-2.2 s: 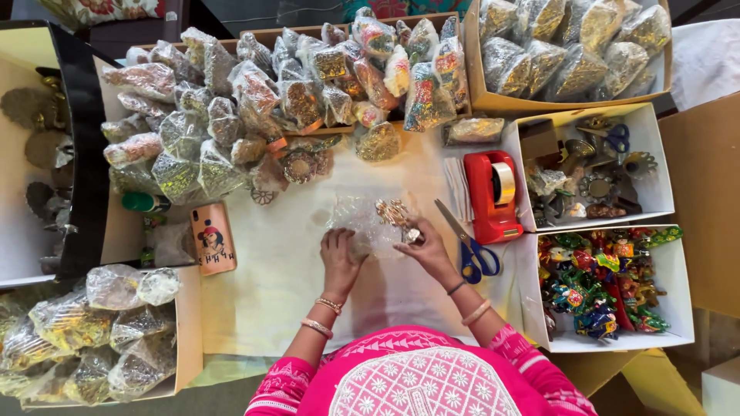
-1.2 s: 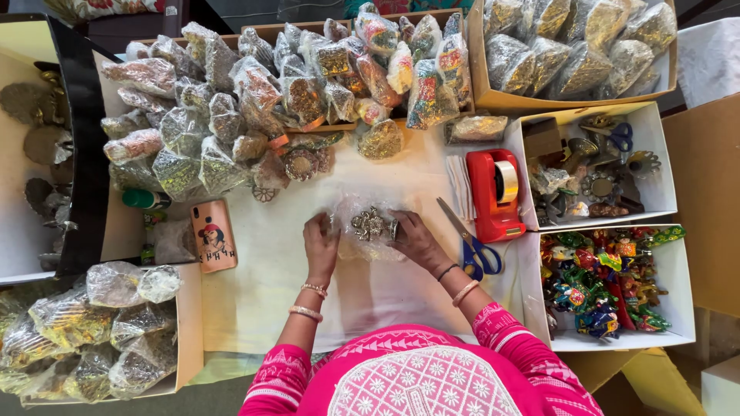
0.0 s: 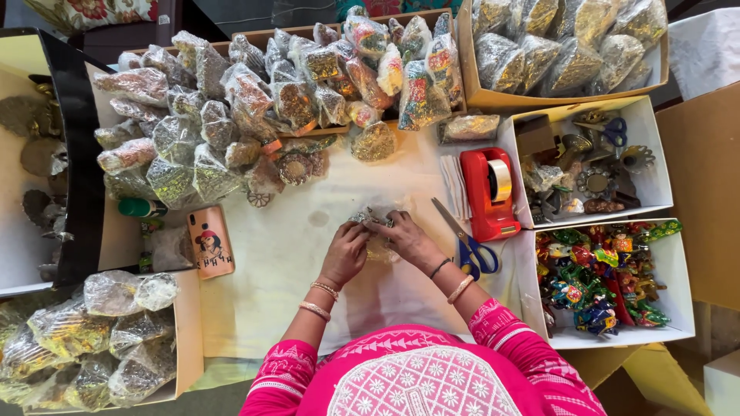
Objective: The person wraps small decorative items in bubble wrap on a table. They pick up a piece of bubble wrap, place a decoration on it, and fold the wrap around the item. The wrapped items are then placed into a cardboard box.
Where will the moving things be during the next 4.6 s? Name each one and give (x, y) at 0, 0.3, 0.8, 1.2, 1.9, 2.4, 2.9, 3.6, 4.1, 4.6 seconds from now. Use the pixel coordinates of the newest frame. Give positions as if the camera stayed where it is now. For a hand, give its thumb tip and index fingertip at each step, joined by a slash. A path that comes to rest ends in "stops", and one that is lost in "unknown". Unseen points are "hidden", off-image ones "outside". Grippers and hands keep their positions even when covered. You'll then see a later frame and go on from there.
left hand: (363, 246)/(372, 233) (335, 241)/(328, 225) (336, 234)/(334, 232) (356, 225)/(357, 222) (370, 226)/(362, 212) (372, 227)/(363, 208) (370, 227)/(367, 219) (372, 228)/(368, 222) (374, 237)/(368, 224) (371, 234)/(368, 224)
right hand: (386, 245)/(368, 221) (386, 245)/(369, 222) (388, 242)/(371, 231) (387, 242)/(372, 232) (384, 229)/(378, 213) (373, 219)/(370, 216) (379, 236)/(374, 224) (379, 236)/(379, 231) (380, 223)/(382, 217) (401, 214)/(400, 207)

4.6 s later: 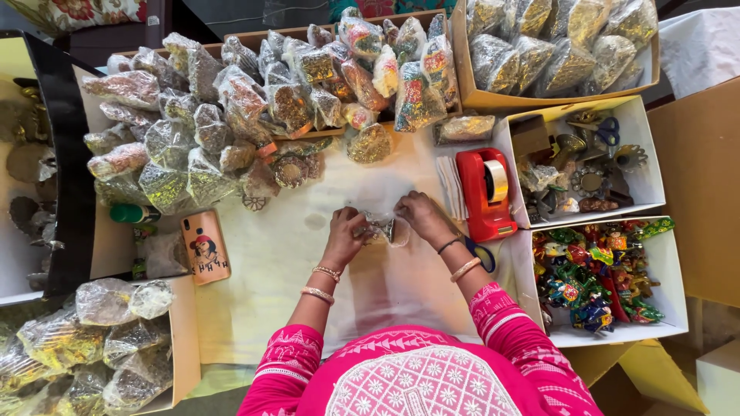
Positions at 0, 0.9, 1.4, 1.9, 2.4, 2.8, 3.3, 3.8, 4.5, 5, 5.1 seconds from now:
right hand: (398, 215)/(397, 208) (385, 229)/(385, 227) (386, 234)/(381, 227) (378, 220)/(377, 209) (384, 217)/(377, 211) (374, 213)/(374, 209) (452, 193)/(451, 191) (506, 216)/(511, 214) (513, 233)/(517, 226) (499, 240)/(501, 239) (493, 248)/(496, 247)

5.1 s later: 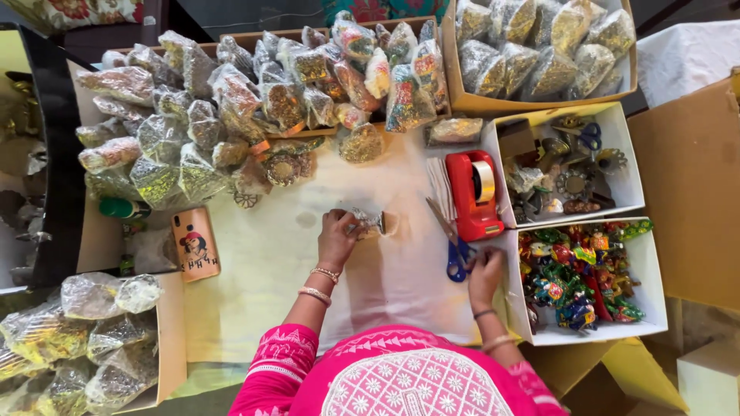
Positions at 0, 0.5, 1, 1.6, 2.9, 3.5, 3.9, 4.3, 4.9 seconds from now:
small ornate metal decoration: (371, 224) (361, 228) (355, 230) (354, 228) (366, 230) (369, 228) (371, 231) stops
clear bubble wrap sheet: (375, 224) (361, 228) (355, 230) (354, 228) (367, 228) (373, 228) stops
left hand: (362, 232)/(355, 227) (361, 233)/(356, 228) (359, 234)/(354, 224) (358, 236)/(350, 213) (356, 223)/(349, 213) (372, 236)/(369, 225) (371, 234)/(368, 230) (375, 233)/(377, 216) (376, 231)/(380, 214)
right hand: (482, 253)/(484, 251) (374, 236)/(376, 229) (363, 225)/(365, 220) (364, 228)/(360, 215) (376, 220)/(382, 208) (388, 222)/(379, 209) (377, 212)/(373, 208) (394, 228)/(390, 220) (388, 237)/(389, 213)

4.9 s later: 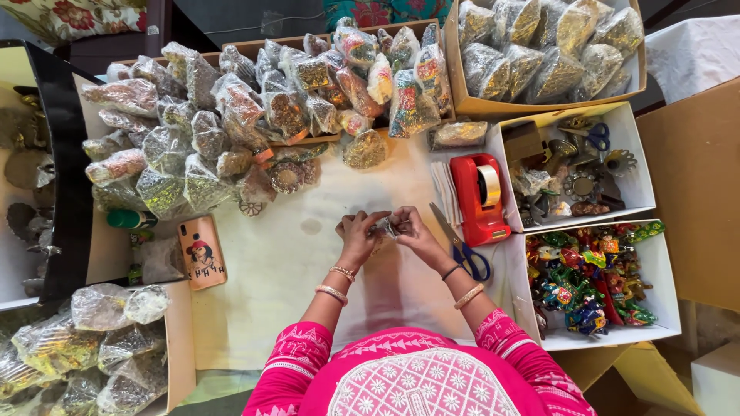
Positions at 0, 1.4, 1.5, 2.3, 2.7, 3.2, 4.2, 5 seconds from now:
small ornate metal decoration: (384, 229) (387, 231) (386, 235) (385, 244) (387, 252) (388, 251) (382, 235) (364, 230)
clear bubble wrap sheet: (385, 229) (385, 235) (382, 243) (385, 250) (388, 259) (388, 256) (382, 238) (364, 229)
left hand: (384, 232)/(388, 214) (383, 236)/(387, 219) (385, 238)/(384, 221) (379, 229)/(380, 226) (377, 228)/(378, 229) (380, 229)/(382, 229) (371, 224)/(373, 226) (355, 225)/(362, 229)
right hand: (396, 237)/(397, 214) (395, 239)/(400, 223) (397, 237)/(401, 223) (395, 237)/(398, 227) (397, 239)/(398, 227) (396, 238)/(397, 229) (390, 227)/(391, 215) (382, 215)/(380, 210)

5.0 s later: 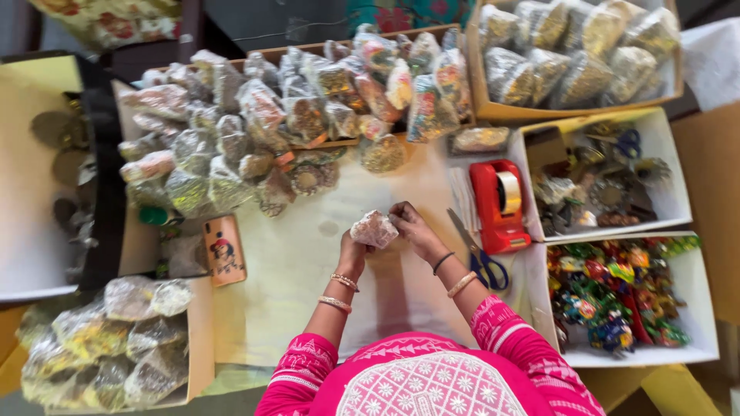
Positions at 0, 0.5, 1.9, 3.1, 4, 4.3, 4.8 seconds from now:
small ornate metal decoration: (373, 231) (273, 242) (246, 227) (265, 216) stops
clear bubble wrap sheet: (373, 230) (273, 241) (246, 227) (265, 216) stops
left hand: (366, 226)/(372, 230) (266, 241)/(273, 241) (262, 239)/(242, 237) (376, 240)/(356, 215) stops
right hand: (392, 217)/(390, 212) (395, 225)/(395, 224) (388, 230)/(392, 225) (444, 293)/(444, 278) (568, 175)/(574, 170) (588, 163)/(594, 168) (561, 197)/(565, 189)

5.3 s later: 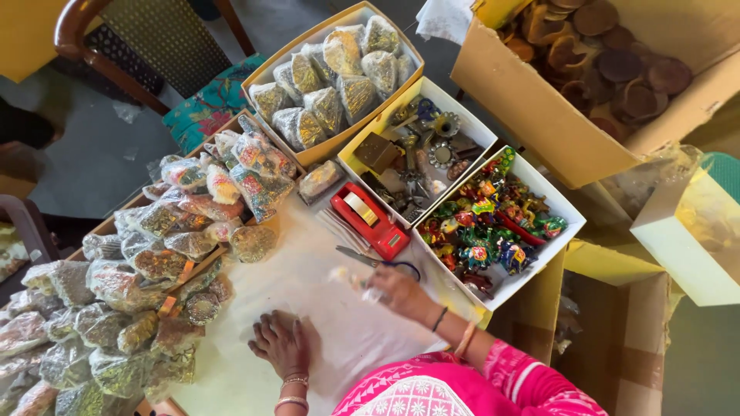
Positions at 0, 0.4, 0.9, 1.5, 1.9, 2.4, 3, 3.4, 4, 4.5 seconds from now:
white and green figurine in plastic: (356, 284) (362, 322) (364, 342) (359, 345) (355, 346) (350, 348) (355, 337) (347, 330) (344, 326) (340, 326)
left hand: (299, 320)/(274, 311) (356, 332)/(350, 313) (359, 341)/(351, 331) (361, 358)/(346, 324) (349, 353)/(340, 334) (333, 339)/(336, 339) (341, 339)/(342, 343) (336, 333)/(335, 334) (303, 314)/(300, 311) (338, 323)/(328, 315)
right hand: (376, 297)/(369, 286) (372, 329)/(370, 315) (375, 351)/(377, 341) (371, 336)/(375, 334) (359, 368)/(352, 342) (358, 369)/(352, 350) (370, 328)/(371, 327) (343, 336)/(345, 319) (344, 324)/(349, 318) (339, 321)/(343, 317)

